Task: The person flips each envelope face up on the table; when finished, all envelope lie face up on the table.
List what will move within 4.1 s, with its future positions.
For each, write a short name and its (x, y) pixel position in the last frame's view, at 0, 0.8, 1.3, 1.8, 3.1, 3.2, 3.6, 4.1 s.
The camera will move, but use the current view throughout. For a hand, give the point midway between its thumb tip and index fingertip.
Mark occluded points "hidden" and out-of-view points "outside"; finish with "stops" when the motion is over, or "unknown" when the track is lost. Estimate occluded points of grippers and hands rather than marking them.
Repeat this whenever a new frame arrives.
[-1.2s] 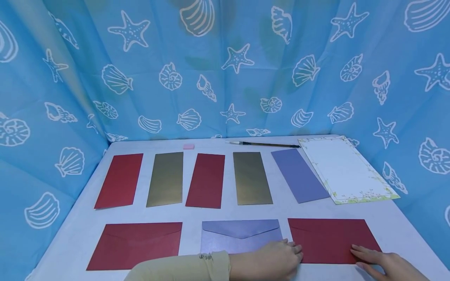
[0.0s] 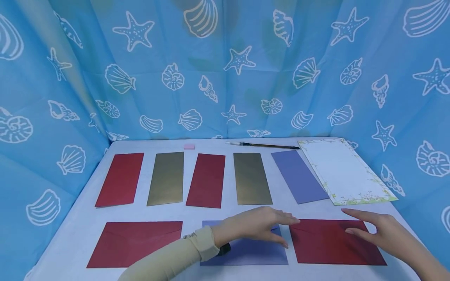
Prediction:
left hand: (294, 231) (288, 201) (291, 193) (294, 193) (296, 198) (296, 198) (295, 194) (297, 191)
right hand: (342, 219) (328, 199) (323, 192) (315, 192) (313, 196) (312, 197) (308, 197) (309, 192)

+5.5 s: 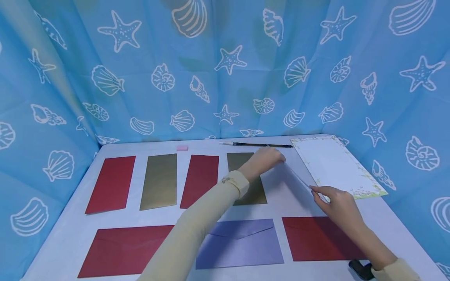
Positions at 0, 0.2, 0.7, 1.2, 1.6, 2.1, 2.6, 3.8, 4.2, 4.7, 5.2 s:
purple envelope: (294, 173) (295, 173) (292, 178) (297, 177) (291, 179) (294, 177) (292, 180) (290, 183) (291, 182) (291, 179) (291, 178)
left hand: (284, 160) (287, 157) (287, 159) (287, 160) (288, 160) (287, 166) (279, 181) (277, 185) (276, 185) (278, 182) (280, 179)
right hand: (312, 190) (314, 190) (309, 195) (306, 184) (305, 181) (314, 179) (314, 184) (303, 204) (301, 205) (301, 201) (301, 200)

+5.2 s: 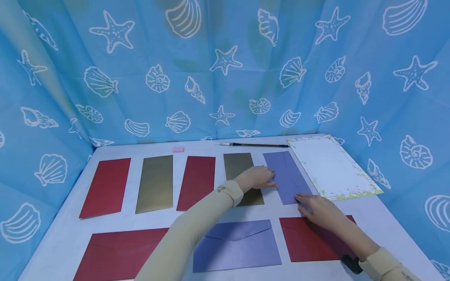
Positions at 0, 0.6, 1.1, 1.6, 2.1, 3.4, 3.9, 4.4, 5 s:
left hand: (277, 179) (255, 191) (238, 201) (232, 202) (233, 198) (236, 193) (245, 180) (249, 179) (258, 182)
right hand: (298, 200) (297, 200) (296, 199) (268, 195) (254, 198) (252, 196) (257, 190) (256, 191) (260, 179)

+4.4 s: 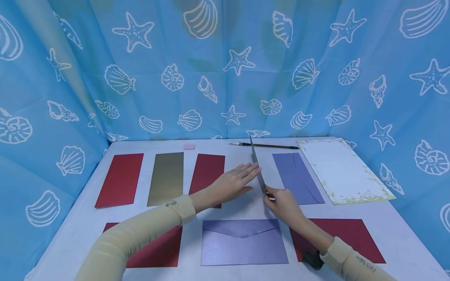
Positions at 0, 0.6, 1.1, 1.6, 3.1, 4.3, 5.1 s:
gold envelope: (259, 169) (260, 169) (265, 172) (256, 179) stops
left hand: (258, 178) (268, 182) (255, 187) (248, 191) (246, 195) (220, 201) (194, 198)
right hand: (265, 191) (269, 178) (279, 177) (273, 187) (266, 206) (249, 195) (222, 193)

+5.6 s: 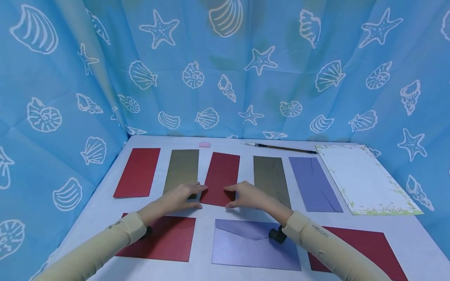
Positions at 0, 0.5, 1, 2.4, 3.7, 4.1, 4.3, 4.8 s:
red envelope: (221, 179) (222, 179) (223, 179) (224, 176) (226, 177) (226, 169) (226, 170) (226, 179)
left hand: (209, 195) (208, 191) (211, 191) (213, 182) (224, 179) (227, 183) (231, 185) (234, 196)
right hand: (228, 196) (229, 197) (229, 197) (232, 196) (237, 150) (236, 148) (239, 152) (247, 159)

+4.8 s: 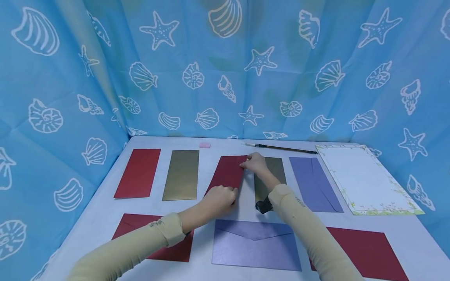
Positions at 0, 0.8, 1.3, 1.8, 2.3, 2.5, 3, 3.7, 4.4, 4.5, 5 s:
left hand: (234, 196) (240, 204) (240, 205) (218, 201) (212, 203) (212, 204) (212, 204) (216, 203) (195, 199) (191, 198) (174, 194)
right hand: (247, 160) (247, 163) (244, 170) (241, 193) (237, 206) (236, 208) (236, 206) (238, 202) (232, 190) (230, 189) (213, 181)

